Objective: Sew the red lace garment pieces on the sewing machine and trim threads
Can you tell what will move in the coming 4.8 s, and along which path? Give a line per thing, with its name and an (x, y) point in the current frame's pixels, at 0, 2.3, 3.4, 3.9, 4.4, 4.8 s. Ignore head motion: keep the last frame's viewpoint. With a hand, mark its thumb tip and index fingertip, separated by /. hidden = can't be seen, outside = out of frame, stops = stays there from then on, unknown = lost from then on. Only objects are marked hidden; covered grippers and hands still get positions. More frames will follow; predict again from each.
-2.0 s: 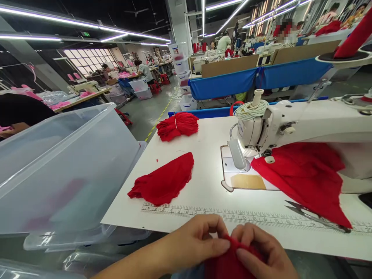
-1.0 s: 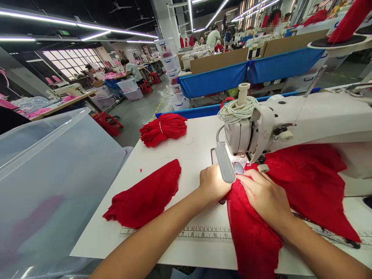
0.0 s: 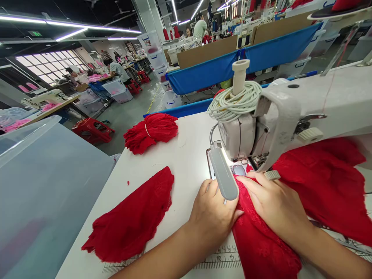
red lace fabric piece: (260, 240) (265, 241) (268, 246) (269, 244) (267, 240) (267, 238)
right hand: (254, 183)/(239, 178) (254, 182)/(237, 180) (254, 187)/(237, 192) (257, 187)/(237, 182) (260, 188)/(237, 184) (262, 186)/(237, 183)

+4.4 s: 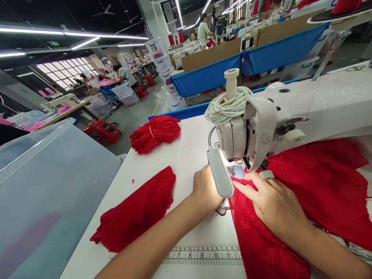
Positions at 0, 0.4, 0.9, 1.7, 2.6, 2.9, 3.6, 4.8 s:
left hand: (230, 177)/(226, 184) (233, 200)/(234, 193) (227, 201)/(236, 197) (232, 200)/(235, 191) (241, 203)/(236, 188) (240, 202)/(235, 186) (238, 201)/(235, 185) (236, 201)/(237, 185)
right hand: (258, 189)/(236, 184) (260, 187)/(236, 183) (255, 185)/(239, 178) (258, 181)/(237, 179) (250, 177)/(240, 177) (252, 177)/(240, 175) (252, 175)/(240, 176) (248, 181)/(240, 184)

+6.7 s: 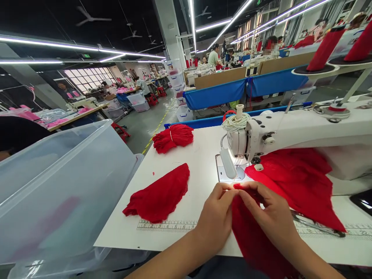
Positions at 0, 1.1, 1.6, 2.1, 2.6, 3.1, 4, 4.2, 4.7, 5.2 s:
red lace fabric piece: (256, 236) (226, 226) (211, 209) (212, 192) (211, 192) (212, 193) (208, 170) (209, 168) stops
left hand: (232, 202)/(247, 197) (233, 187)/(230, 194) (228, 186)/(225, 190) (233, 173)/(229, 178) (231, 172)/(230, 177) (233, 171)/(229, 175) (228, 177)/(230, 181) (228, 178)/(233, 177) (228, 178)/(235, 174) (228, 178)/(234, 174)
right hand: (241, 191)/(239, 190) (239, 189)/(233, 193) (233, 194)/(234, 204) (250, 191)/(238, 190) (249, 192)/(240, 194) (249, 190)/(241, 192) (251, 189)/(242, 190) (253, 189)/(243, 189) (253, 188)/(242, 187) (251, 187)/(241, 185)

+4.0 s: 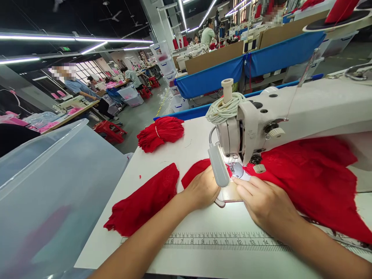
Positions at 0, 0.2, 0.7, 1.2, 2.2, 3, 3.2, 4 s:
left hand: (222, 180)/(225, 184) (222, 181)/(228, 179) (222, 181)/(231, 175) (222, 180)/(229, 174) (222, 179)/(231, 172) (224, 178)/(233, 171) (224, 178)/(232, 170) (220, 179)/(231, 168)
right hand: (251, 194)/(239, 196) (254, 193)/(241, 194) (253, 191)/(240, 191) (251, 190)/(238, 188) (255, 189)/(241, 183) (261, 189)/(244, 184) stops

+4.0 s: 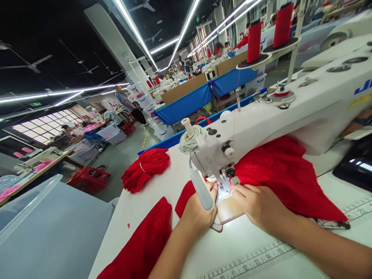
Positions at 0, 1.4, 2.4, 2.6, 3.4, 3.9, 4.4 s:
red lace fabric piece: (186, 197) (214, 278) outside outside outside outside outside
metal scissors: (327, 223) (327, 223) (327, 223) (327, 223) (327, 223) (327, 223) (307, 226)
left hand: (211, 201)/(218, 186) (211, 225)/(212, 227) (215, 251)/(208, 247) (216, 250)/(210, 247) (211, 234)/(211, 238) (225, 221)/(227, 227) (220, 206)/(211, 219)
right hand: (247, 199)/(235, 202) (244, 212)/(235, 216) (219, 238)/(219, 232) (230, 222)/(232, 224) (239, 239)/(252, 245) (250, 237)/(250, 227) (313, 247)/(301, 233)

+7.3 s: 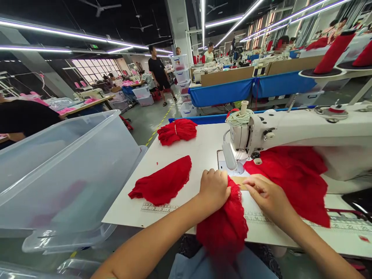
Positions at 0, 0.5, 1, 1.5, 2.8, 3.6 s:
left hand: (228, 185)/(225, 182) (227, 182)/(224, 186) (233, 186)/(230, 181) (225, 194)/(225, 200) stops
right hand: (245, 185)/(242, 187) (229, 185)/(226, 180) (234, 185)/(232, 186) (234, 199)/(227, 190) (234, 206)/(242, 213) (245, 200)/(241, 199)

